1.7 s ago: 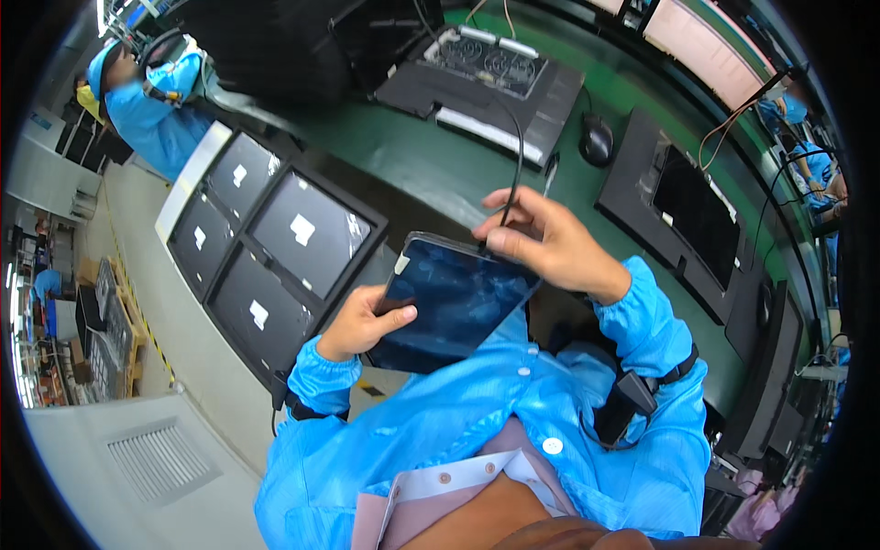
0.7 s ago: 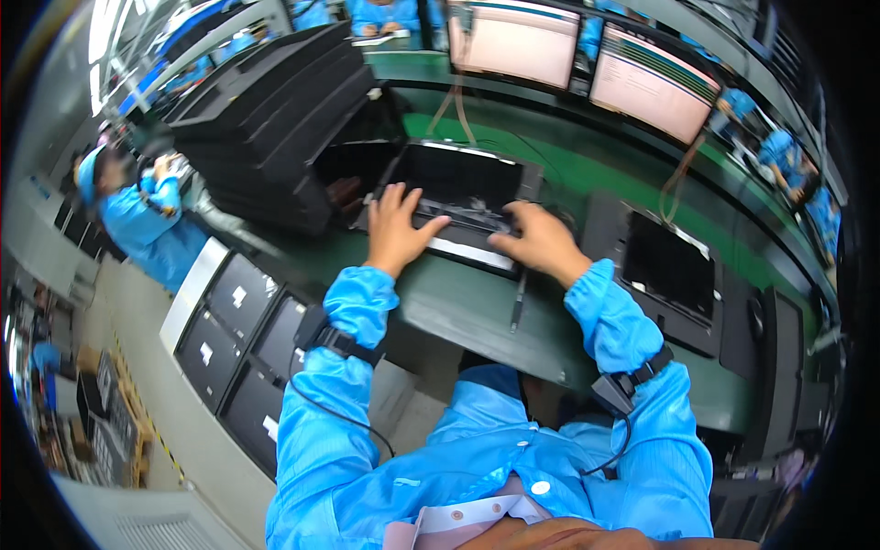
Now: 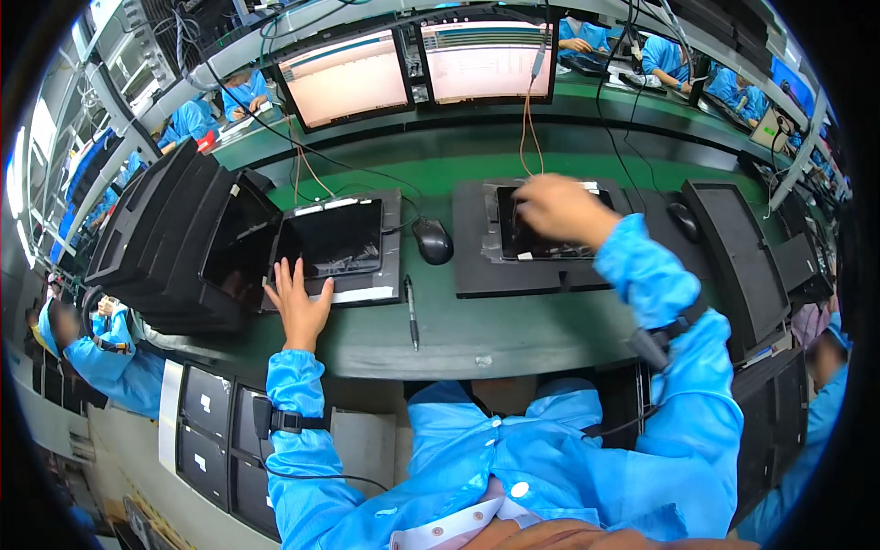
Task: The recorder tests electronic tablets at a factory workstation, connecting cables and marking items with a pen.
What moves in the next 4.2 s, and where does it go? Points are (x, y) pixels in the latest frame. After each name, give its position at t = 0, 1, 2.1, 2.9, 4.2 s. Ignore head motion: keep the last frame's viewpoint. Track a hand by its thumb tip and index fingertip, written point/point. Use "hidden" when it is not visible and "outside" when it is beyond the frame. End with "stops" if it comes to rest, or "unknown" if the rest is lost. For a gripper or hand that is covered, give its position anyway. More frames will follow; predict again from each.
black tablet with grey back: (550, 227) (550, 227) (550, 227) (550, 227) (297, 439)
black foam tray: (736, 261) (742, 265) (309, 489) (299, 466) (299, 466)
left hand: (329, 280)/(301, 258) (281, 430)/(259, 428) (233, 489)/(228, 486) (555, 309)/(555, 267) (283, 449)/(283, 441)
right hand: (526, 209)/(522, 198) (749, 304)/(764, 304) (395, 456)/(382, 458) (626, 240)/(622, 224) (679, 227)/(683, 207)

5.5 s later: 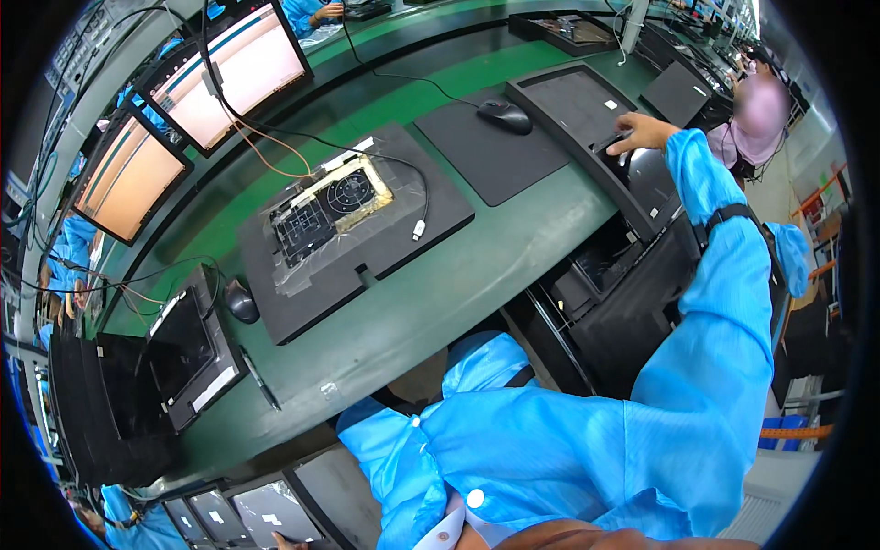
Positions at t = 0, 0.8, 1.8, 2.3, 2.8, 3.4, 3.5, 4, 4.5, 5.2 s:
black tablet with grey back: (655, 181) (638, 147) (266, 426) (241, 400) (244, 398) (259, 382) (256, 372) (328, 230) (329, 219) (339, 213)
black foam tray: (605, 144) (605, 144) (605, 144) (605, 144) (605, 144) (605, 144) (605, 144) (605, 144) (605, 144) (607, 91)
black USB cable: (371, 154) (371, 154) (322, 172) (292, 237) (300, 236) (322, 220) (318, 183) (373, 95) stops
left hand: (267, 534)/(279, 536) (403, 396)/(374, 366) (295, 448)/(284, 423) (227, 425)/(224, 407) (229, 423)/(228, 405) (243, 399)/(248, 376) (257, 372)/(266, 347) (352, 217)/(372, 201) (357, 257)/(299, 227) (359, 279)/(322, 239)
right hand: (614, 154)/(622, 138) (604, 69)/(620, 77) (370, 313)/(352, 299) (293, 388)/(278, 371) (306, 384)/(290, 370) (330, 351)/(322, 341) (345, 309)/(338, 298) (443, 207)/(418, 164) (453, 188)/(438, 157) (650, 128)/(652, 105)

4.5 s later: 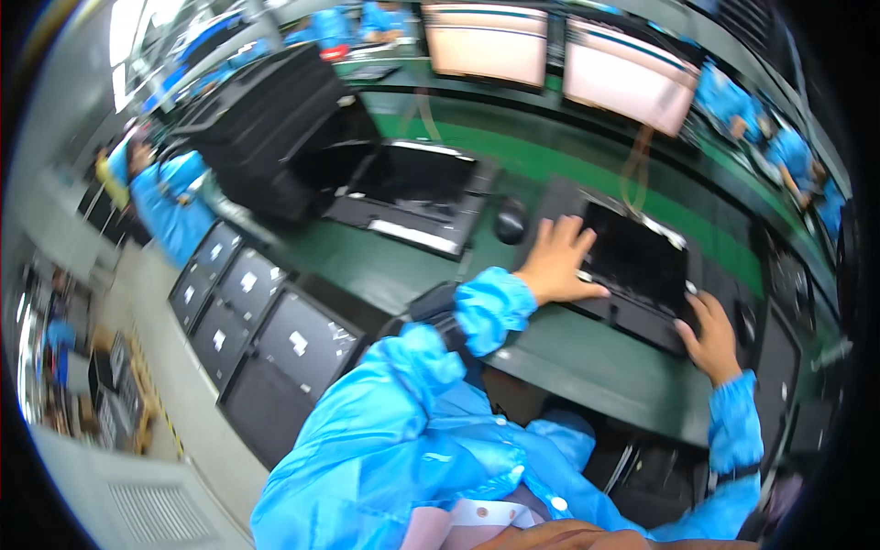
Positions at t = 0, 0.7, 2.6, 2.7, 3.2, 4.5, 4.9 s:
black foam tray: (774, 378) (802, 376) hidden hidden hidden hidden hidden
black foam tray holding tablets: (787, 275) (787, 275) (787, 275) (787, 275) (766, 255) (786, 333) (771, 377)
left hand: (605, 294)/(595, 231) (618, 316)/(620, 264) (294, 222)/(305, 207) (340, 256)/(354, 244) (454, 321)/(461, 310) (450, 324)/(458, 316) (449, 316)/(455, 308)
right hand: (688, 328)/(701, 300) (788, 424)/(801, 412) (686, 324)/(692, 320) (714, 314)/(718, 309) (752, 271)/(756, 281) (773, 348)/(780, 372) (759, 339)/(776, 348)

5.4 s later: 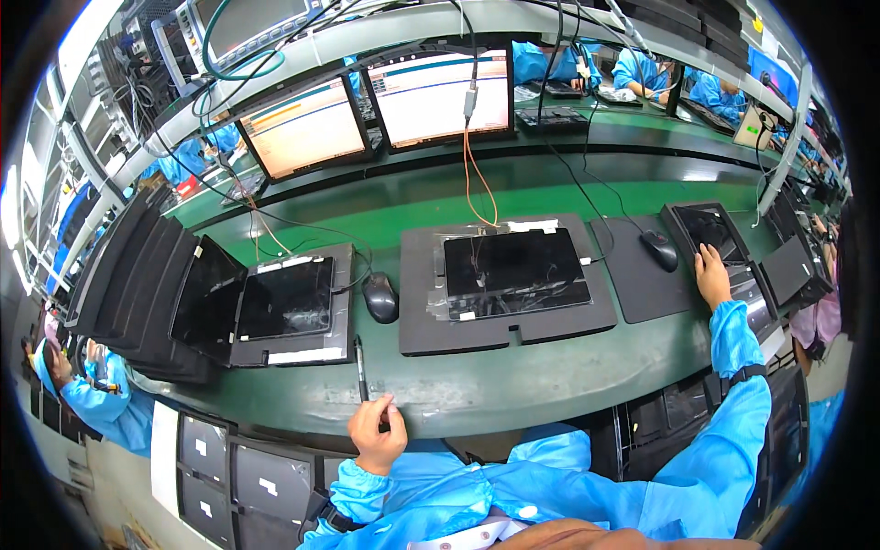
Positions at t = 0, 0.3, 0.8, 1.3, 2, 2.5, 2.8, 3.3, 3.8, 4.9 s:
black tablet with grey back: (286, 298) (286, 298) (286, 298) (288, 298) (239, 520) (291, 549) outside (283, 548) stops
black USB cable: (309, 225) (309, 225) (309, 225) (329, 240) (313, 248) (302, 254) (302, 254) (302, 254) (302, 254) hidden
left hand: (389, 407)/(389, 398) (392, 408)/(393, 399) (380, 400)/(363, 377) (308, 341)/(287, 315) (212, 535)/(209, 527) outside outside (267, 544)/(244, 545) (307, 518)/(281, 515) outside/(290, 539)
right hand: (698, 255)/(702, 243) (706, 251)/(708, 240) (623, 217)/(622, 202) (352, 284)/(355, 274) (363, 284)/(369, 252) (379, 296)/(380, 272) (376, 288)/(381, 263) (376, 292)/(387, 270) (375, 290)/(388, 271) (704, 228)/(710, 219)

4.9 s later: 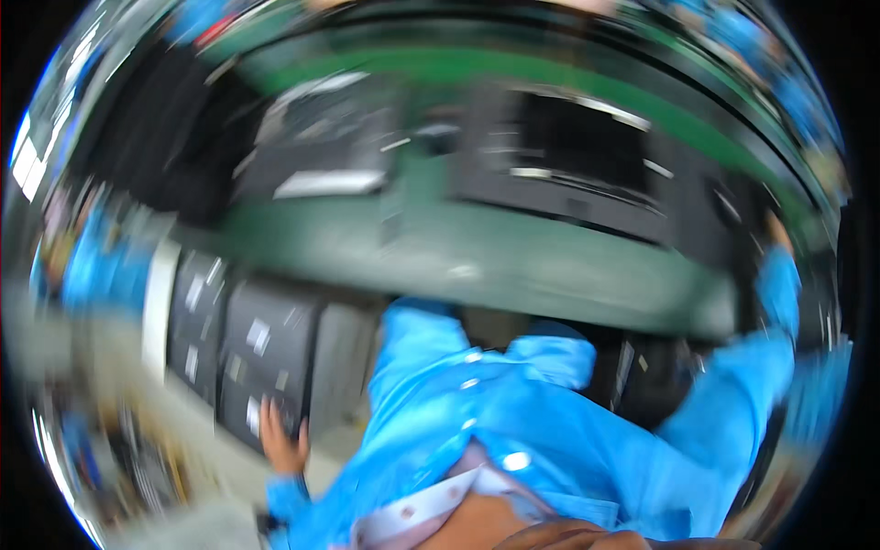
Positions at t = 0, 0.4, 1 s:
left hand: (302, 423)/(273, 401) (244, 407)/(250, 423) (253, 415)/(231, 419)

